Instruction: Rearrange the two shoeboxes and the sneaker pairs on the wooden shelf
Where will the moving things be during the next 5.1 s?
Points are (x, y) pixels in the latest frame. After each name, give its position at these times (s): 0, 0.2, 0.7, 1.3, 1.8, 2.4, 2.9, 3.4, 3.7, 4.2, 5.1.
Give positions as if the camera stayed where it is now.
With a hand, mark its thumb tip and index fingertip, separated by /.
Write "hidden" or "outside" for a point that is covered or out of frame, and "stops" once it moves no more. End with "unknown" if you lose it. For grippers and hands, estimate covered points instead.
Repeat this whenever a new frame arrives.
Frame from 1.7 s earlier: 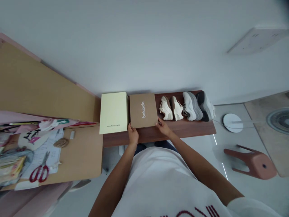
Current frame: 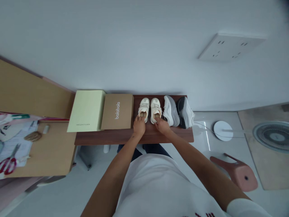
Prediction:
white and grey sneaker: (186, 112) (186, 112) (186, 112) (186, 112) (185, 112) (184, 112) (181, 107) (180, 109) stops
left hand: (145, 123)/(147, 120) (144, 121)/(147, 118) (142, 121)/(144, 118) (150, 125)/(153, 119) (164, 130)/(166, 125) (168, 124)/(167, 122) (169, 123)/(170, 121) (171, 123)/(172, 121) (170, 124)/(170, 118) (147, 127)/(148, 121) (108, 136)/(108, 126)
right hand: (156, 124)/(154, 121) (155, 123)/(154, 121) (152, 121)/(151, 120) (160, 127)/(158, 123) (188, 126)/(189, 122) (188, 127)/(189, 123) (182, 124)/(182, 121) (182, 123)/(180, 122) (180, 123)/(180, 120) (155, 124)/(155, 120) (125, 127)/(126, 124)

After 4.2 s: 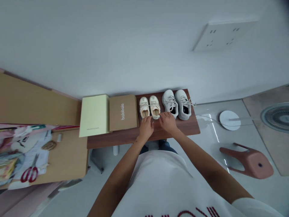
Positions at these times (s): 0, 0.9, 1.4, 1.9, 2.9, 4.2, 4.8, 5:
left hand: (152, 123)/(153, 118) (118, 136)/(116, 127) (128, 139)/(126, 129) unknown
right hand: (160, 119)/(159, 116) (131, 127)/(132, 124) (137, 122)/(137, 121) (99, 133)/(102, 130) (101, 133)/(100, 131) (160, 113)/(161, 114) (181, 117)/(186, 114) (186, 112)/(189, 112)

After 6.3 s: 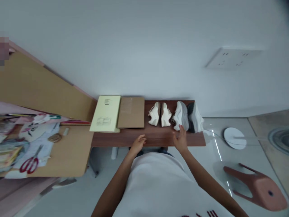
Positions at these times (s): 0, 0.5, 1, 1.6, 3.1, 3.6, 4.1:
left hand: (144, 139)/(145, 136) (110, 139)/(111, 136) (102, 136)/(104, 135) (89, 127)/(90, 124) unknown
right hand: (174, 133)/(179, 124) (129, 132)/(127, 124) (131, 130)/(129, 122) (108, 128)/(116, 121) (111, 124)/(118, 122) (112, 126)/(119, 120) (108, 124)/(117, 118)

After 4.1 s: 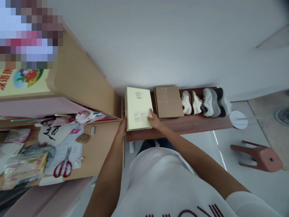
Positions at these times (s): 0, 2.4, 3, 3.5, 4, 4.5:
left hand: (127, 115)/(132, 117) (127, 114)/(125, 113) (129, 115)/(126, 113) (147, 110)/(142, 103) (164, 110)/(156, 104) (161, 107)/(157, 105)

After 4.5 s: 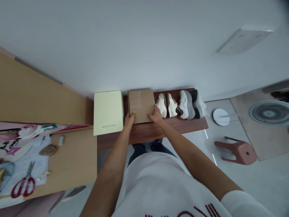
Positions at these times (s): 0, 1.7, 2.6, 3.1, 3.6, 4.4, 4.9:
left hand: (135, 112)/(132, 111) (130, 116)/(134, 117) (130, 120)/(128, 119) (131, 120)/(129, 118) (132, 121)/(126, 117) (164, 117)/(162, 111) (164, 117)/(160, 114)
right hand: (148, 114)/(155, 105) (148, 113)/(148, 106) (152, 113)/(153, 110) (150, 115)/(151, 111) (151, 115)/(152, 111) (176, 113)/(175, 109) (171, 117)/(171, 113)

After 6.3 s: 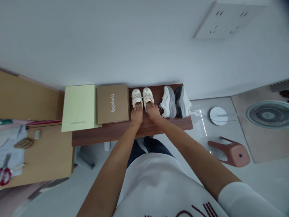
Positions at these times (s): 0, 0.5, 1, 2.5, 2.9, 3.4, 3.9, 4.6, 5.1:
white and grey sneaker: (168, 102) (168, 102) (168, 103) (164, 96) (163, 97) (163, 97) (163, 100) (163, 97) (168, 99)
white and grey sneaker: (183, 102) (183, 102) (182, 101) (178, 95) (176, 96) (177, 96) (177, 98) (177, 97) (183, 99)
left hand: (140, 110)/(141, 110) (142, 110)/(143, 105) (161, 118)/(160, 111) (168, 111)/(168, 108) (167, 112)/(168, 110) (170, 111)/(169, 108) (142, 133)/(143, 134) (171, 112)/(167, 105) (168, 107)/(167, 107)
right hand: (149, 110)/(148, 110) (148, 109)/(146, 108) (180, 112)/(181, 107) (179, 110)/(179, 106) (176, 110)/(177, 108) (177, 109)/(177, 106) (174, 131)/(173, 129) (176, 109)/(182, 105) (189, 107)/(185, 105)

